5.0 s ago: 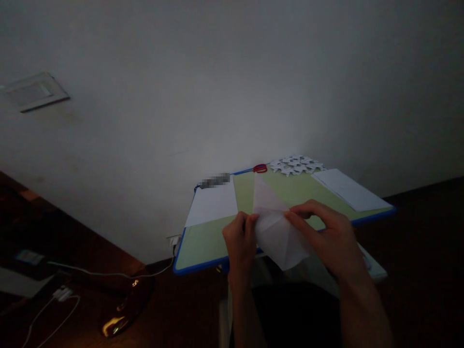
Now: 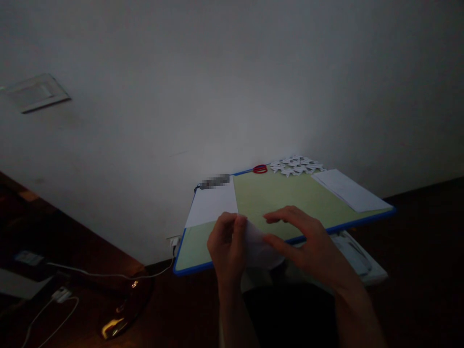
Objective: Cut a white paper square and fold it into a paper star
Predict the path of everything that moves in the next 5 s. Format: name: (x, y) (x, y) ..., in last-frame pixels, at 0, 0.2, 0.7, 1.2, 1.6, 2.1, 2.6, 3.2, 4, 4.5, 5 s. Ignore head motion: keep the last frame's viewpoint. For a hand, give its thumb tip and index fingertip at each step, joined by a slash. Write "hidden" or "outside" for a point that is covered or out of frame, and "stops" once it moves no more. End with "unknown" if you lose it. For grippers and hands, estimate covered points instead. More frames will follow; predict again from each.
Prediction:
white folded paper: (259, 250) (270, 266) (263, 268) (276, 247) (285, 257) (281, 262) (285, 259) (292, 255) (307, 235) (280, 210) (251, 195)
left hand: (242, 218)/(243, 224) (253, 221)/(254, 227) (232, 217)/(235, 224) (265, 223)/(265, 228) (281, 231)/(280, 242) (274, 228)/(275, 235) (272, 237)/(268, 249) (275, 249)/(272, 260) (255, 237)/(259, 240) (236, 207)/(263, 221) (242, 210)/(240, 208)
right hand: (266, 237)/(265, 224) (262, 234)/(264, 233) (267, 243)/(272, 250) (277, 225)/(276, 221) (281, 218)/(281, 227) (276, 222)/(278, 227) (280, 222)/(281, 227) (299, 211)/(299, 214) (343, 193)/(347, 193) (300, 227)/(300, 222) (278, 217)/(277, 195)

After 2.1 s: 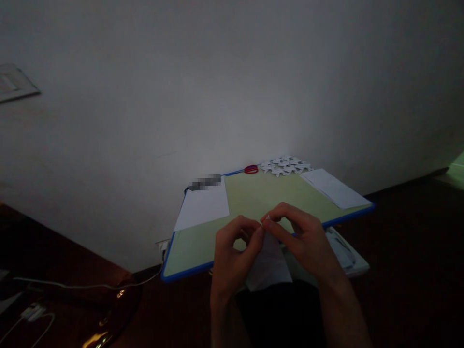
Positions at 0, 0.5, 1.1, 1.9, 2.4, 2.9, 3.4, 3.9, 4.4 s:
white folded paper: (269, 264) (274, 260) (280, 256) (295, 235) (267, 212) (240, 197) (242, 206) (242, 204) (229, 204)
left hand: (263, 229)/(263, 236) (261, 239)/(257, 251) (264, 250)/(261, 262) (245, 239)/(249, 242) (224, 209)/(252, 223) (231, 212)/(229, 210) (229, 211)/(221, 212) (225, 210)/(217, 212) (225, 210)/(214, 207)
right hand: (264, 223)/(266, 228) (269, 223)/(269, 229) (287, 212)/(286, 215) (328, 193)/(332, 193) (287, 227)/(287, 223) (266, 218)/(265, 196) (256, 222)/(254, 210) (248, 229)/(252, 219) (275, 214)/(265, 215)

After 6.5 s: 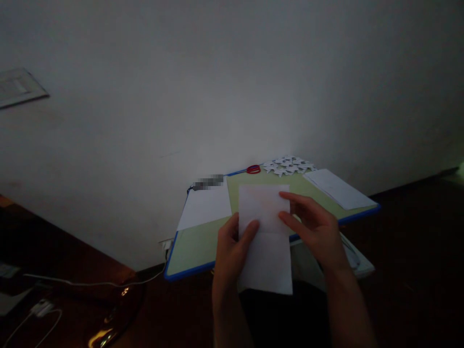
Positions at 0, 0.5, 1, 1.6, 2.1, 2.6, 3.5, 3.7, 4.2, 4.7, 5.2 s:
white folded paper: (266, 237) (266, 230) (267, 230) (276, 239) (273, 241) (276, 240) (273, 235) (273, 236) (264, 233) (280, 220) (270, 222)
left hand: (258, 221)/(257, 215) (258, 214)/(254, 213) (256, 216)/(254, 215) (266, 223)/(265, 222) (266, 222)/(264, 221) (268, 225)/(265, 230) (264, 224)/(264, 228) (264, 225)/(264, 227) (261, 221)/(261, 216) (260, 217)/(257, 203) (259, 216)/(248, 206)
right hand: (281, 213)/(281, 195) (279, 210)/(281, 199) (281, 206)/(291, 186) (275, 212)/(277, 209) (272, 215)/(274, 208) (280, 208)/(280, 208) (286, 203)/(287, 185) (284, 202)/(288, 182) (270, 222)/(264, 200) (285, 205)/(281, 195) (279, 212)/(285, 184)

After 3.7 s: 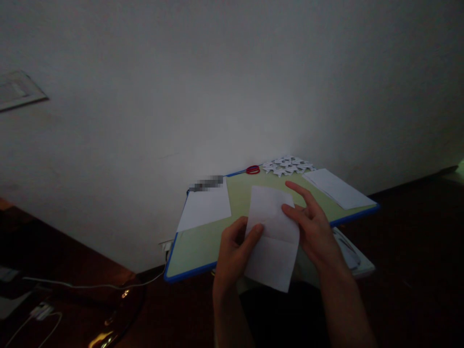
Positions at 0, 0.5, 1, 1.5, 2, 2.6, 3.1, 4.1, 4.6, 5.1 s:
white folded paper: (273, 238) (263, 235) (280, 222) (269, 224) (268, 218) (278, 234) (275, 240) (274, 243) (272, 251) (272, 235)
left hand: (263, 227)/(263, 229) (261, 223)/(260, 218) (259, 219)/(256, 205) (258, 218)/(248, 208) (258, 220)/(250, 212) (268, 226)/(263, 230) (269, 227)/(261, 226) (264, 224)/(262, 229) (262, 222)/(257, 225) (263, 225)/(254, 218)
right hand: (283, 204)/(287, 184) (269, 224)/(264, 202) (284, 207)/(280, 196) (278, 214)/(285, 186) (277, 217)/(282, 189) (274, 215)/(275, 212) (272, 220)/(273, 219) (275, 216)/(276, 216) (278, 214)/(275, 213) (276, 223)/(273, 208)

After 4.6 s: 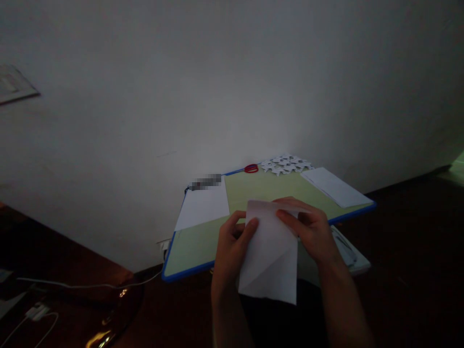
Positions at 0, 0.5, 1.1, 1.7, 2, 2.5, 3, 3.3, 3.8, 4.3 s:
white folded paper: (270, 248) (270, 232) (276, 247) (282, 266) (273, 251) (262, 224) (261, 223) (263, 225) (264, 233) (263, 230)
left hand: (260, 220)/(256, 223) (261, 223)/(252, 216) (256, 229)/(256, 223) (268, 233)/(265, 221) (258, 224)/(256, 217) (242, 214)/(240, 210) (239, 211)/(241, 213) (241, 211)/(242, 215) (236, 213)/(239, 214) (235, 212)/(238, 215)
right hand: (276, 211)/(273, 211) (274, 221)/(272, 206) (274, 227)/(276, 223) (270, 224)/(263, 203) (273, 223)/(268, 215) (269, 215)/(271, 194) (273, 208)/(280, 205) (276, 207)/(283, 208) (276, 209)/(282, 211) (275, 204)/(279, 210)

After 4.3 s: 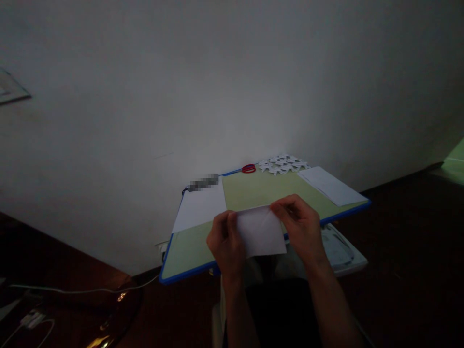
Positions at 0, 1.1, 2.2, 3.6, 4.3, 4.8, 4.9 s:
white folded paper: (260, 231) (253, 216) (252, 220) (258, 211) (250, 212) (247, 224) (249, 226)
left hand: (232, 213)/(235, 216) (230, 207)/(235, 226) (230, 205)/(231, 212) (250, 228)/(249, 203) (230, 217)/(241, 207) (218, 215)/(235, 211) (212, 214)/(234, 211)
right hand: (270, 205)/(275, 210) (265, 207)/(264, 218) (261, 207)/(258, 203) (258, 223)/(270, 185) (256, 218)/(262, 192) (264, 213)/(265, 212) (261, 219)/(261, 205)

